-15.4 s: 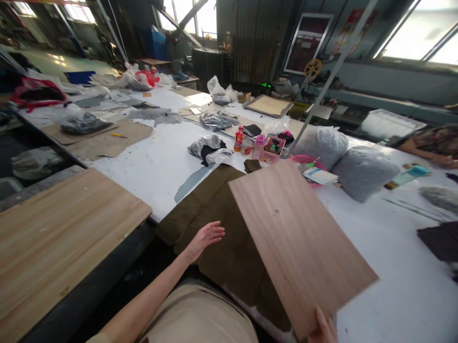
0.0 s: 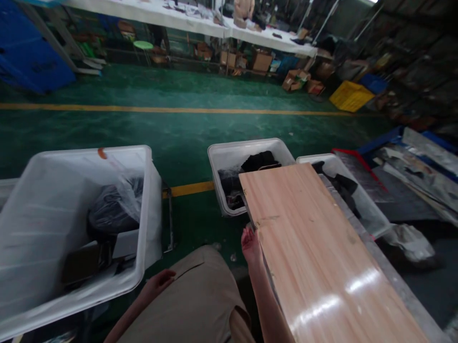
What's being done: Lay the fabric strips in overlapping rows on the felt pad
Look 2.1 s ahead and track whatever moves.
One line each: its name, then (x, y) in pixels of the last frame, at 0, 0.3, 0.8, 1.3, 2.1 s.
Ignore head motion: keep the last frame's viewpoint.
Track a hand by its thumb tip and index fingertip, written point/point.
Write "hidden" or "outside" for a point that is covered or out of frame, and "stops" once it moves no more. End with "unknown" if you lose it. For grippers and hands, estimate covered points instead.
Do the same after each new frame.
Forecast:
large glossy wooden board: (326, 257) (326, 257) (322, 261) (324, 260) (349, 261)
grey felt pad: (386, 267) (386, 267) (386, 267) (386, 267) (285, 279)
right hand: (253, 228)/(250, 230) (261, 235)/(259, 233) (262, 242)/(263, 239) (273, 244)/(267, 242) (331, 243)/(338, 243)

